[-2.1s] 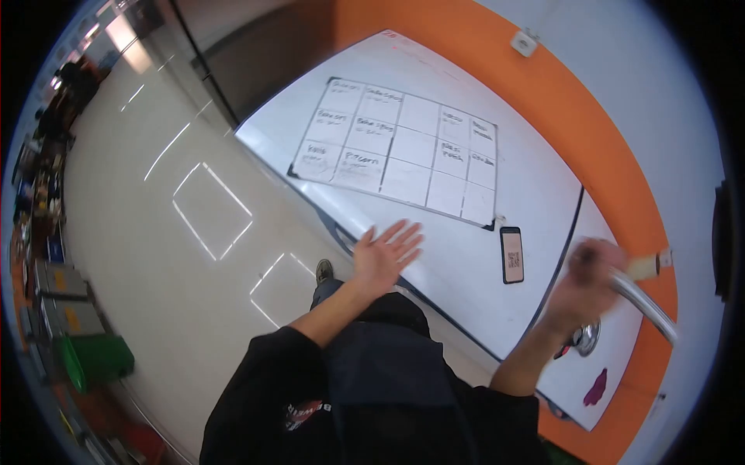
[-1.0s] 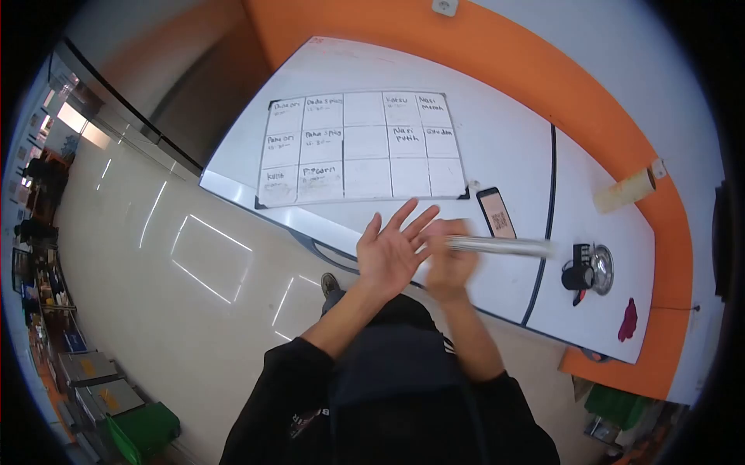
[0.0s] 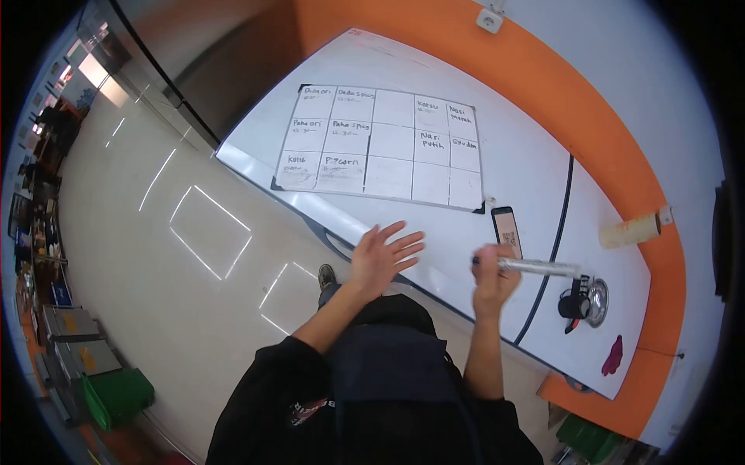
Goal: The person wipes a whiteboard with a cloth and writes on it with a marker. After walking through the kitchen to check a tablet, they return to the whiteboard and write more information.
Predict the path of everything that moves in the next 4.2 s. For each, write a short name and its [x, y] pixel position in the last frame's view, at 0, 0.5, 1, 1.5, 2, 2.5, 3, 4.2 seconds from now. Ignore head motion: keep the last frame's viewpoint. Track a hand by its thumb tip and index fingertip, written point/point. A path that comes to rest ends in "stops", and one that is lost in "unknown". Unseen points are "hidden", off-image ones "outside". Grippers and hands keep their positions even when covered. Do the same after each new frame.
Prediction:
whiteboard marker: [527, 266] [471, 288] [442, 247] [440, 266] [438, 282] [428, 287] [364, 194] [274, 112]
left hand: [375, 223]/[405, 222] [321, 270]/[310, 272] [286, 252]/[278, 263] [492, 213]/[484, 200] [601, 272]/[603, 260] [285, 276]/[293, 253] [257, 189]/[252, 191] [252, 121]/[253, 125]
right hand: [487, 247]/[479, 255] [443, 280]/[441, 285] [409, 245]/[408, 248] [388, 253]/[388, 255] [420, 264]/[419, 260] [412, 268]/[409, 263] [351, 180]/[355, 174] [263, 110]/[261, 117]

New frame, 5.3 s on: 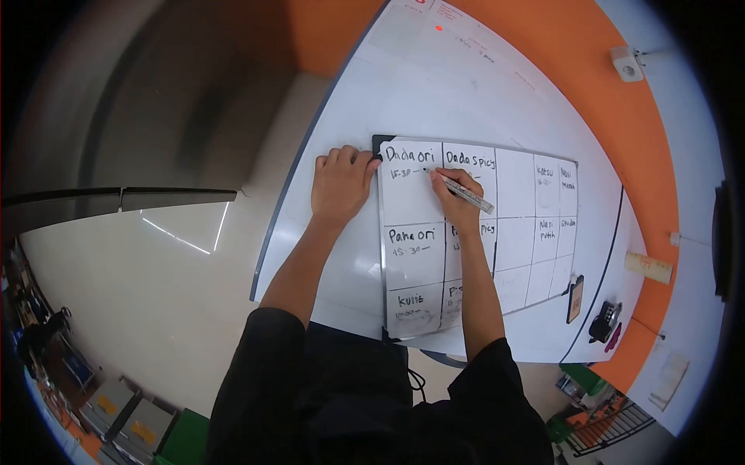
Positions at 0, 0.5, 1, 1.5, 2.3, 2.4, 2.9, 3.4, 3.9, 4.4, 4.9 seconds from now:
whiteboard marker: [461, 191] [458, 190] [464, 195] [468, 196] [514, 201] [515, 204] [516, 209] [516, 209] [516, 208] [519, 205] [461, 292]
right hand: [434, 174]/[438, 172] [432, 174]/[437, 173] [437, 175]/[441, 175] [441, 175]/[445, 175] [492, 177]/[492, 179] [494, 180]/[494, 182] [495, 181]/[497, 185] [497, 183]/[497, 187] [499, 180]/[499, 185] [502, 178]/[502, 183] [442, 269]/[449, 262]

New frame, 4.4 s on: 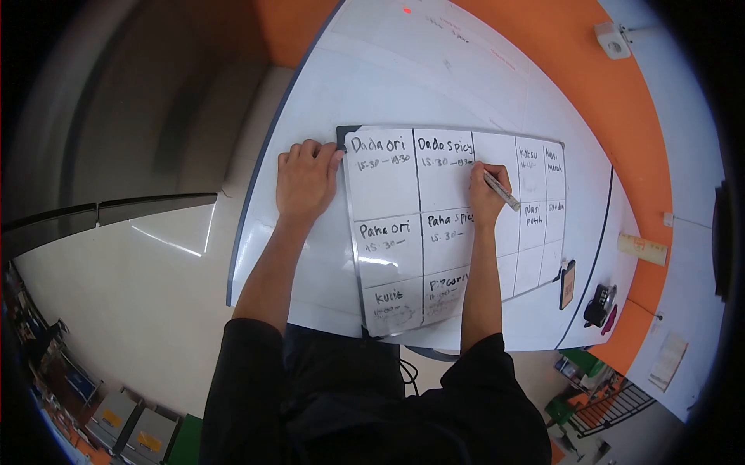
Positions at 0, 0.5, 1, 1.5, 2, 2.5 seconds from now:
whiteboard marker: [498, 188] [438, 284] [400, 293] [401, 291] [402, 288] [413, 290]
right hand: [478, 161]/[479, 166] [416, 260]/[424, 252] [380, 270]/[385, 264] [377, 268]/[384, 263] [380, 265]/[387, 263] [388, 263]/[394, 262]

